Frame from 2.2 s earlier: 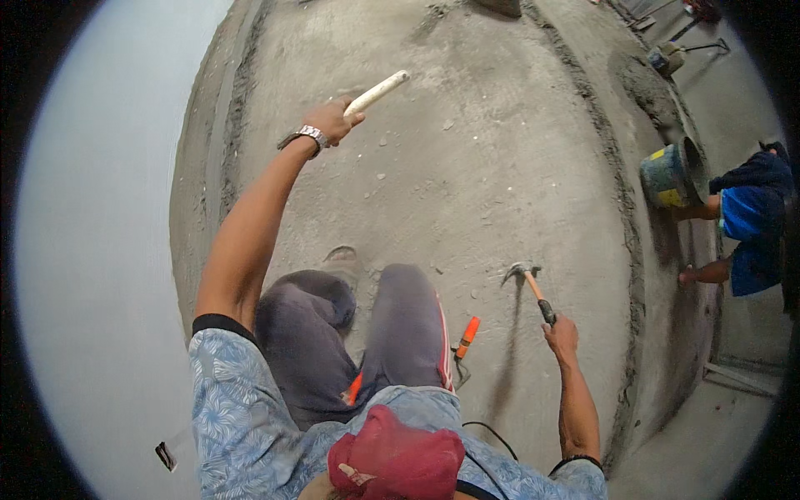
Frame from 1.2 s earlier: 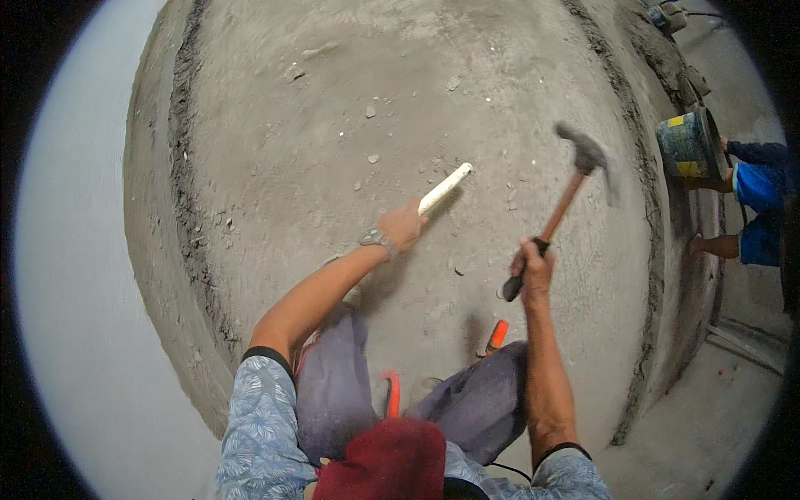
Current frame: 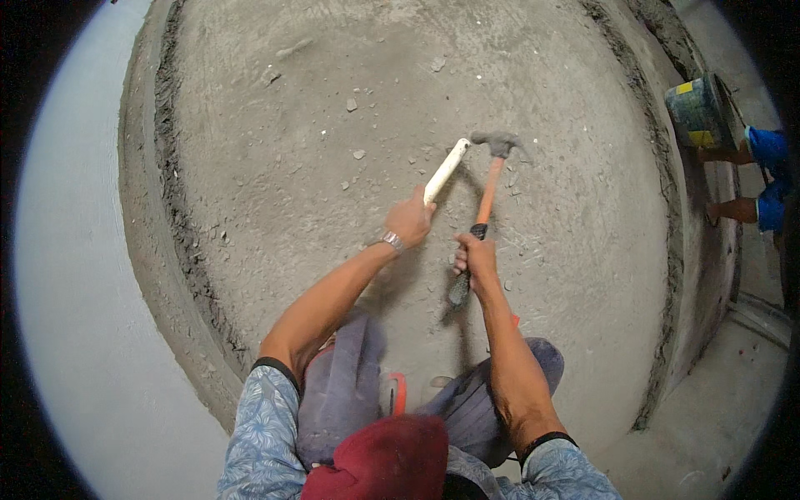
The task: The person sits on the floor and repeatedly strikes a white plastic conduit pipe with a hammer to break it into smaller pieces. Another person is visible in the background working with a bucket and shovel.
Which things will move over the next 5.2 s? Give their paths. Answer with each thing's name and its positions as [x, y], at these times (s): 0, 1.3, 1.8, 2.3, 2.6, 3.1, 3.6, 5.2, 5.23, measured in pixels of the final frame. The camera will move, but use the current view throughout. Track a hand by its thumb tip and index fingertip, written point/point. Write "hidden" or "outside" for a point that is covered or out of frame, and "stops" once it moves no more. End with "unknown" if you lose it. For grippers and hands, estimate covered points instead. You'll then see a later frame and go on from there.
white plastic pipe with nail: [441, 177] [425, 177] [423, 177] [421, 178] [416, 180] [399, 176] [396, 179] [425, 193] [434, 197]
claw hammer with orange and black handle: [484, 212] [524, 221] [520, 221] [513, 209] [482, 209] [460, 206] [466, 206] [466, 232] [465, 231]
left hand: [433, 207]/[420, 191] [415, 208]/[404, 191] [416, 208]/[404, 190] [415, 209]/[403, 193] [412, 211]/[401, 194] [395, 207]/[382, 190] [393, 210]/[381, 194] [419, 222]/[406, 210] [423, 221]/[411, 208]
right hand: [458, 235]/[466, 245] [475, 223]/[479, 236] [471, 221]/[475, 234] [460, 219]/[464, 230] [453, 229]/[460, 238] [434, 234]/[444, 243] [438, 229]/[446, 238] [445, 239]/[445, 252] [450, 234]/[447, 248]

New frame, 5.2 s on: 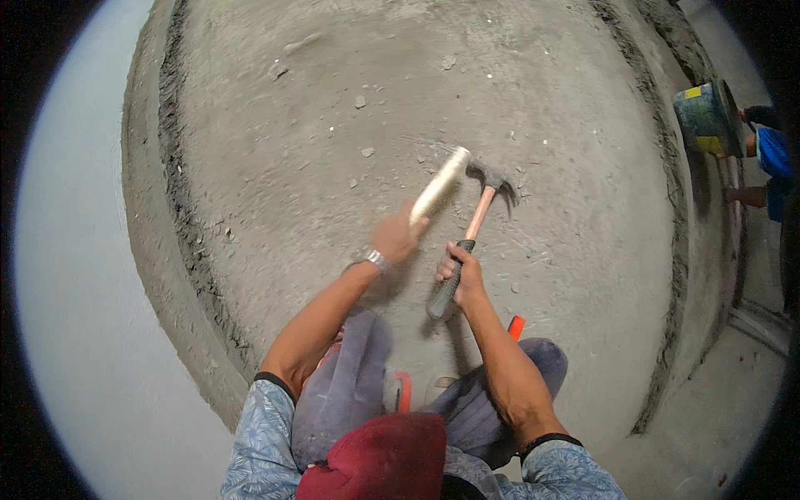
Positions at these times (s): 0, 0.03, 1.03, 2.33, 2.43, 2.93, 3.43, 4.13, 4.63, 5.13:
white plastic pipe with nail: [431, 192] [441, 197] [436, 172] [433, 177] [443, 179] [448, 177] [453, 185] [467, 185] [454, 187] [436, 202]
claw hammer with orange and black handle: [472, 232] [472, 232] [534, 207] [471, 225] [494, 211] [511, 223] [513, 220] [540, 231] [531, 228] [528, 221]
left hand: [425, 222]/[412, 209] [429, 221]/[417, 207] [433, 197]/[420, 184] [434, 199]/[426, 189] [441, 203]/[432, 191] [448, 200]/[440, 189] [451, 210]/[442, 201] [463, 207]/[456, 199] [452, 212]/[446, 208] [430, 224]/[423, 214]
right hand: [451, 240]/[452, 253] [457, 235]/[454, 249] [521, 213]/[490, 218] [480, 219]/[462, 237] [497, 216]/[475, 230] [516, 222]/[494, 235] [515, 221]/[495, 235] [517, 220]/[506, 232] [506, 222]/[498, 234] [499, 218]/[492, 231]

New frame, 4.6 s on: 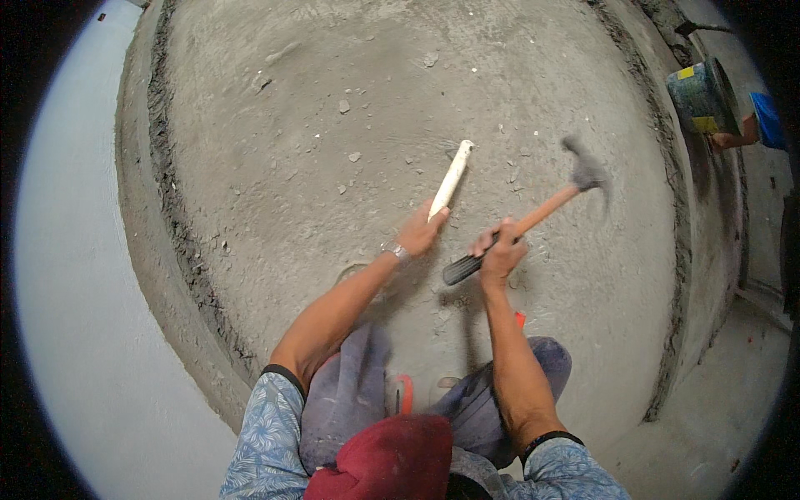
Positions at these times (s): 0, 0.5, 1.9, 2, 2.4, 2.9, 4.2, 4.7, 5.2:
white plastic pipe with nail: [448, 186] [430, 202] [313, 219] [326, 222] [378, 217] [370, 218] [355, 222] [359, 222] [359, 212]
claw hammer with orange and black handle: [526, 224] [522, 216] [491, 229] [488, 233] [491, 220] [471, 232] [435, 226] [429, 230] [436, 224]
left hand: [447, 211]/[441, 207] [424, 225]/[418, 214] [330, 253]/[318, 241] [329, 251]/[317, 240] [379, 249]/[367, 233] [372, 247]/[360, 232] [359, 250]/[354, 238] [362, 250]/[358, 240] [363, 241]/[355, 226]
right hand: [501, 219]/[493, 231] [492, 215]/[486, 229] [479, 223]/[481, 230] [475, 226]/[479, 232] [455, 233]/[462, 235] [436, 241]/[441, 243] [422, 239]/[428, 240] [417, 242]/[424, 244] [423, 235]/[429, 236]

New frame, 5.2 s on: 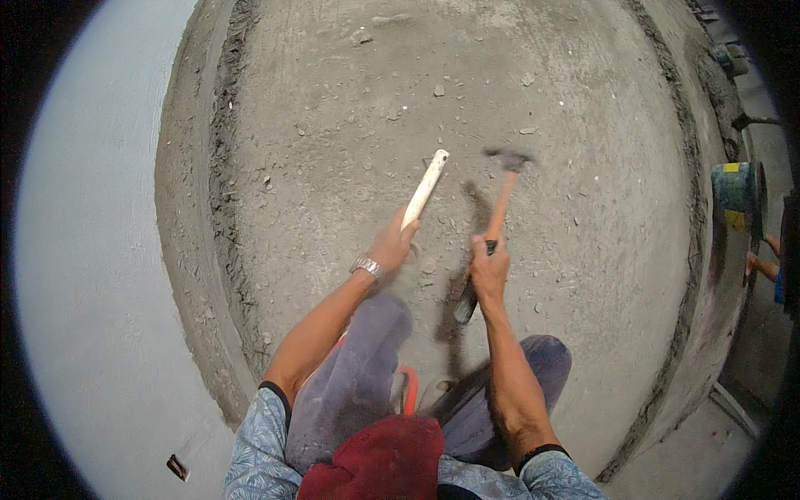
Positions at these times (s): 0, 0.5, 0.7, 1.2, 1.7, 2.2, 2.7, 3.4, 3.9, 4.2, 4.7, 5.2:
white plastic pipe with nail: [421, 195] [425, 190] [435, 193] [434, 193] [436, 190] [435, 187] [362, 168] [348, 153] [339, 153] stops
claw hammer with orange and black handle: [494, 230] [491, 229] [546, 233] [535, 240] [513, 240] [516, 225] [475, 228] [437, 138] [391, 158] [387, 144] [391, 151] [409, 167]
left hand: [417, 224]/[411, 208] [420, 219]/[417, 209] [428, 218]/[425, 208] [427, 217]/[424, 205] [424, 217]/[420, 207] [420, 210]/[412, 200] [350, 193]/[339, 181] [353, 178]/[341, 172] [345, 179]/[332, 174] stops
right hand: [479, 237]/[483, 240] [476, 240]/[481, 240] [501, 232]/[505, 237] [494, 233]/[495, 237] [478, 236]/[480, 242] [489, 228]/[493, 235] [482, 236]/[459, 252] [427, 170]/[414, 192] [388, 183]/[379, 215] [396, 157]/[391, 192] [395, 173]/[387, 204] [407, 181]/[389, 211]

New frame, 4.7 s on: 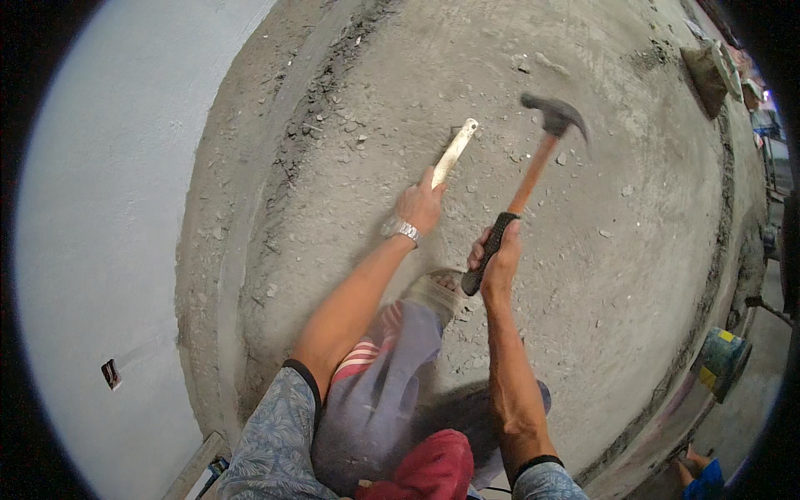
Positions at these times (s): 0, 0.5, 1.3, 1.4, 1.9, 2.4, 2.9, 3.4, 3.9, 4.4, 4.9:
white plastic pipe with nail: [450, 157] [450, 157] [441, 143] [438, 145] [436, 141] [436, 138] [442, 138] [436, 133] [442, 134] [428, 130] [425, 127]
claw hammer with orange and black handle: [520, 197] [522, 218] [494, 172] [509, 175] [522, 179] [536, 172] [509, 163] [504, 160] [520, 162] [510, 152] [501, 143]
left hand: [445, 186]/[430, 169] [442, 185]/[429, 172] [440, 168]/[427, 159] [436, 168]/[424, 160] [433, 167]/[420, 156] [433, 164]/[420, 154] [438, 163]/[426, 154] [437, 155]/[427, 152] [437, 159]/[425, 152] [429, 151]/[418, 148] [428, 150]/[415, 149]
right hand: [516, 221]/[485, 237] [515, 230]/[479, 243] [505, 186]/[482, 214] [514, 191]/[485, 215] [517, 198]/[482, 213] [526, 194]/[488, 207] [513, 182]/[482, 210] [512, 173]/[485, 199] [525, 176]/[494, 200] [515, 164]/[485, 190] [500, 161]/[471, 187]

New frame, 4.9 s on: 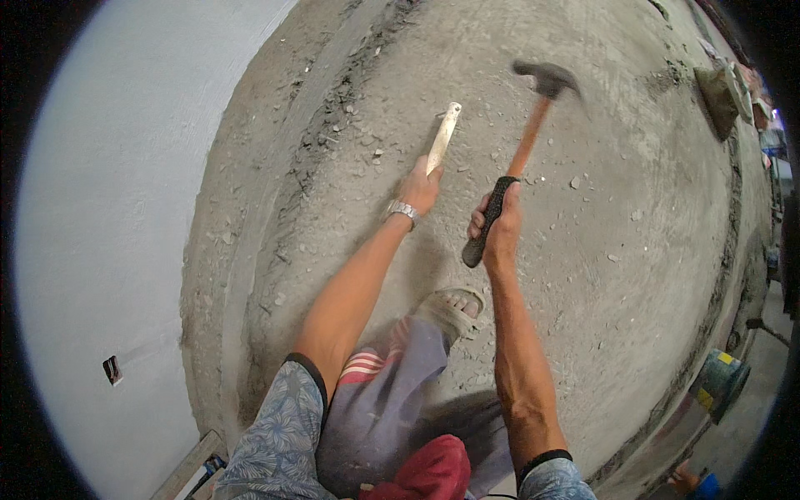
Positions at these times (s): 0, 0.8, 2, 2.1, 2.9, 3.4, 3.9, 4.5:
white plastic pipe with nail: [440, 144] [429, 154] [426, 137] [427, 137] [405, 147] [424, 143] [431, 146] [358, 172]
claw hammer with orange and black handle: [516, 166] [482, 192] [501, 157] [516, 156] [454, 167] [529, 162] [527, 169] [479, 224]
left hand: [442, 168]/[428, 165] [432, 177]/[419, 170] [426, 160]/[419, 163] [426, 161]/[419, 165] [410, 167]/[401, 169] [423, 165]/[421, 177] [428, 170]/[426, 179] [370, 193]/[360, 192]
right hand: [514, 184]/[483, 208] [493, 201]/[471, 231] [511, 167]/[484, 196] [519, 169]/[489, 196] [465, 179]/[454, 212] [515, 190]/[477, 204] [520, 197]/[481, 211] [489, 231]/[465, 253]

